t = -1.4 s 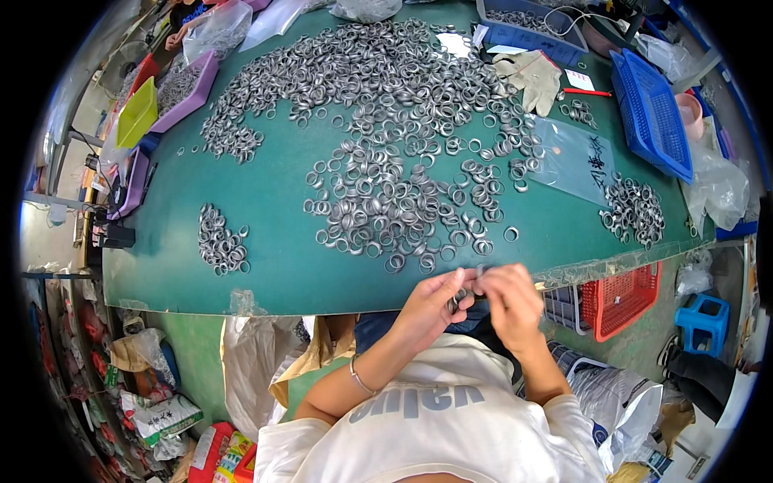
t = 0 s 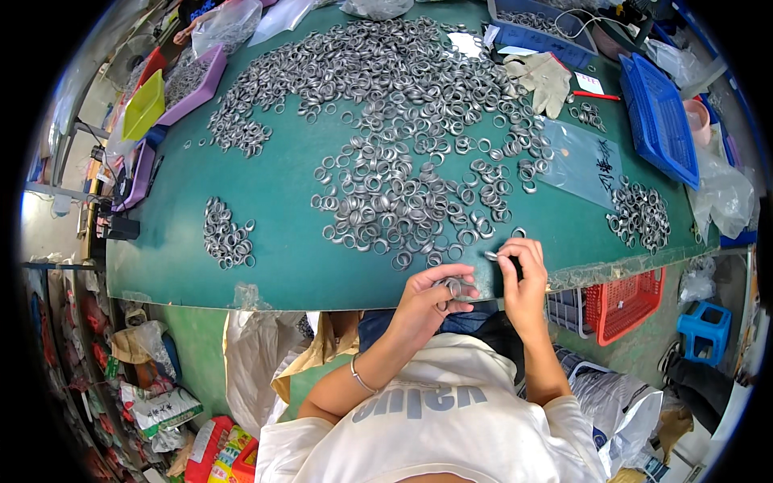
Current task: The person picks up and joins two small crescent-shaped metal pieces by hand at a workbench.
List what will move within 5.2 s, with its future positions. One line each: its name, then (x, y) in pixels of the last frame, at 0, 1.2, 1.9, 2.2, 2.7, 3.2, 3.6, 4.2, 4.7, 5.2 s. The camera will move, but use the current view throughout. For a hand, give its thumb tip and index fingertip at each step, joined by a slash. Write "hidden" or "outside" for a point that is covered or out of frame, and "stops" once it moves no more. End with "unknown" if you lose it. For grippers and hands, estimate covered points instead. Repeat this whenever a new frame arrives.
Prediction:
metal ring: hidden hidden hidden (485, 234) (474, 273) hidden hidden hidden hidden hidden
metal ring: hidden hidden hidden hidden hidden (486, 216) (488, 253) (482, 267) (476, 273) hidden
left hand: (457, 287)/(470, 269) (460, 279)/(471, 272) (461, 272)/(473, 273) (454, 273)/(465, 269) (455, 264)/(471, 264) (448, 261)/(473, 270) (454, 266)/(469, 263) (461, 270)/(476, 271) stops
right hand: (498, 260)/(502, 257) (491, 232)/(495, 231) (482, 280)/(484, 270) (492, 240)/(494, 230) (480, 277)/(474, 273) (489, 225)/(490, 216) (502, 249)/(486, 259) (495, 259)/(482, 273) (480, 279)/(482, 280) (506, 215)/(511, 206)

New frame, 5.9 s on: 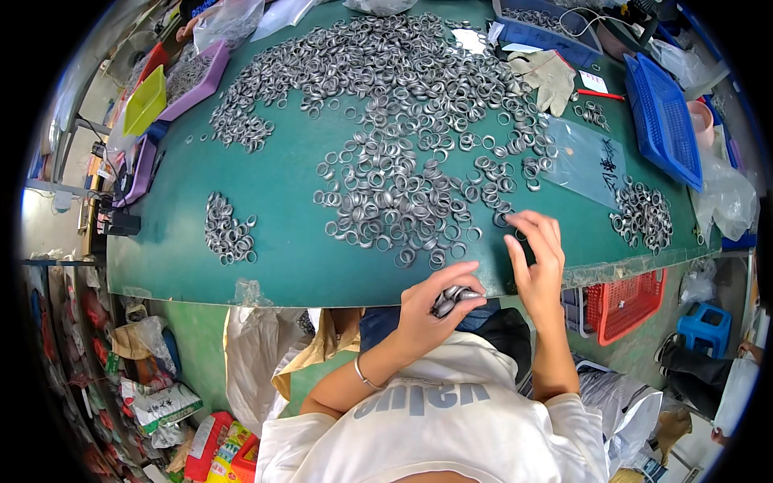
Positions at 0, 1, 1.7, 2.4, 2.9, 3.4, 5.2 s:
handful of metal rings: (451, 299) (446, 295) (451, 295) (452, 292) (456, 291) (451, 292) (432, 289)
metal ring: hidden (499, 248) (472, 278) hidden hidden hidden hidden
metal ring: hidden hidden hidden (508, 225) (508, 225) (499, 250) hidden
left hand: (481, 299)/(474, 261) (460, 267)/(472, 266) (464, 270)/(476, 273) (469, 270)/(477, 260) (467, 267)/(479, 260) (464, 269)/(473, 262) (443, 269)/(447, 264)
right hand: (509, 242)/(513, 222) (514, 251)/(504, 251) (485, 288)/(482, 279) (504, 252)/(489, 257) (492, 272)/(496, 258) (512, 252)/(502, 254) (542, 170)/(542, 171)

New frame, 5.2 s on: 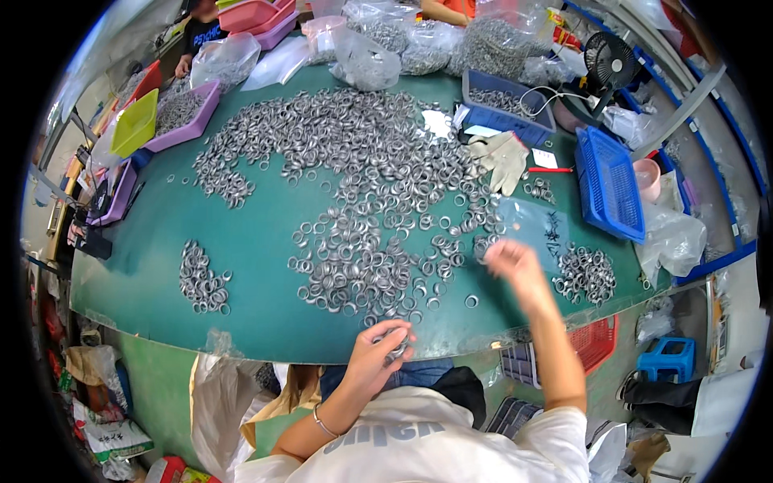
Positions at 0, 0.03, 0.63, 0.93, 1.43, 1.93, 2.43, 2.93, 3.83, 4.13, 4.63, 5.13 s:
handful of metal rings: (395, 349) (396, 347) (401, 352) (259, 300) hidden hidden hidden hidden hidden hidden hidden hidden
heap of metal rings: hidden hidden hidden hidden hidden hidden (330, 139) (330, 168) (354, 241) (372, 268) hidden hidden
small bunch of metal rings: hidden hidden hidden hidden hidden hidden hidden hidden hidden hidden (410, 305) (405, 331)
left hand: (405, 332)/(409, 328) (405, 331)/(409, 327) (408, 338)/(412, 335) (277, 293)/(276, 286) (207, 268)/(205, 265) (212, 237)/(210, 228) (318, 143)/(301, 130) (328, 177)/(318, 162) (348, 272)/(355, 249) (347, 299)/(365, 276) (391, 332)/(386, 300) (401, 338)/(406, 322)
right hand: (494, 247)/(494, 247) (509, 219)/(507, 221) (446, 226)/(451, 197) (419, 257)/(422, 228) (436, 228)/(437, 211) (427, 164)/(431, 140) (342, 137)/(353, 119) (334, 171)/(338, 147) (368, 250)/(358, 232) (389, 270)/(384, 262) (424, 309)/(414, 306) (413, 338)/(411, 334)

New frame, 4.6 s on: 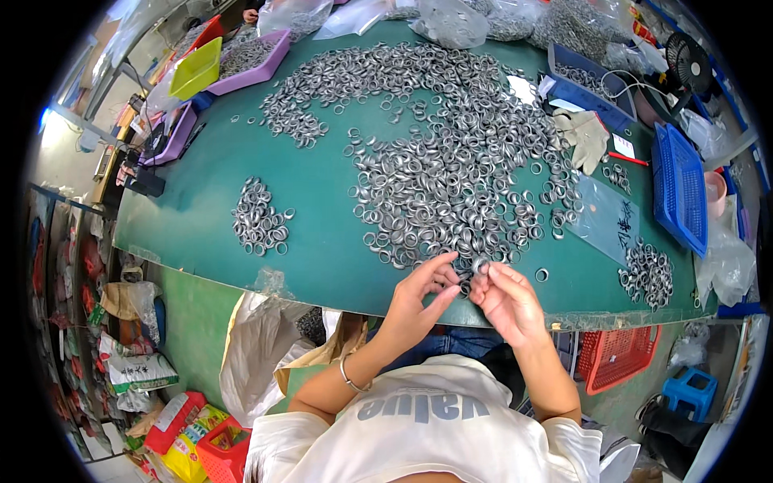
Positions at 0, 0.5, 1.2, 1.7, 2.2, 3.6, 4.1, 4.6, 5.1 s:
small bunch of metal rings: (481, 266) (471, 293) (457, 293) (456, 287) (451, 291) (458, 293) (459, 293) (455, 296) (453, 296)
left hand: (457, 292)/(457, 257) (466, 300)/(473, 284) (448, 294)/(462, 286) (451, 284)/(464, 274) (451, 288)/(462, 281) (467, 289)/(479, 281) (468, 294)/(479, 286) (459, 293)/(470, 292) (457, 290)/(468, 291)
right hand: (494, 272)/(485, 268) (478, 302)/(477, 296) (483, 233)/(489, 213) (481, 277)/(483, 266) (505, 260)/(502, 247) (480, 303)/(485, 296) (482, 307)/(488, 299) (492, 268)/(494, 254) (485, 281)/(488, 274)

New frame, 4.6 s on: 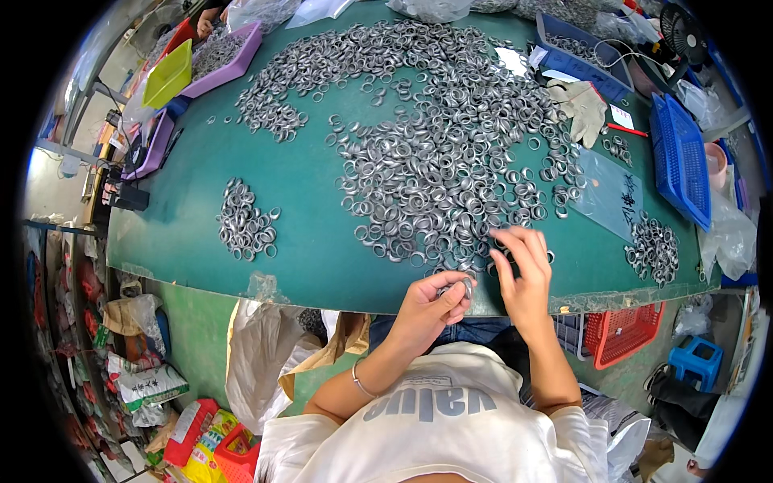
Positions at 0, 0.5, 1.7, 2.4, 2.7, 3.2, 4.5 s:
small bunch of metal rings: (457, 289) (455, 289) (471, 295) (477, 299) (478, 299) hidden (481, 306)
metal ring: hidden (488, 261) (489, 294) (489, 299) (491, 299) (491, 300) (493, 306)
left hand: (461, 285)/(473, 283) (458, 282)/(471, 281) (469, 293)/(479, 282) (473, 296)/(486, 283) (473, 297)/(486, 284) unknown
right hand: (494, 255)/(496, 241) (488, 269)/(490, 262) (479, 312)/(486, 301) (490, 317)/(490, 305) stops

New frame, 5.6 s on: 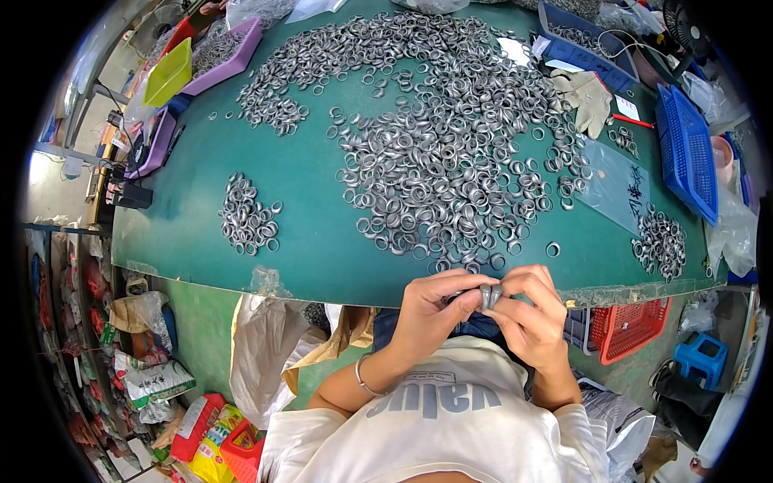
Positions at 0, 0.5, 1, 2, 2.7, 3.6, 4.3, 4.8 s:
small bunch of metal rings: (484, 296) (482, 281) (470, 266) (466, 277) (460, 287) (449, 286) (452, 279) (449, 286)
metal ring: (495, 296) (494, 281) (603, 48) hidden hidden hidden hidden hidden
metal ring: hidden hidden hidden hidden hidden (487, 237) (469, 262) hidden
left hand: (480, 294)/(491, 281) (482, 278)/(492, 263) (487, 259)/(497, 242) (464, 269)/(476, 266) (460, 279)/(474, 268) (449, 273)/(464, 266) (444, 263)/(465, 260) (447, 271)/(459, 260)
right hand: (487, 315)/(491, 299) (482, 298)/(495, 286) (602, 56)/(599, 60) (503, 272)/(502, 257) (510, 262)/(499, 262) (492, 241)/(491, 239) (478, 263)/(480, 248) (479, 254)/(481, 248)

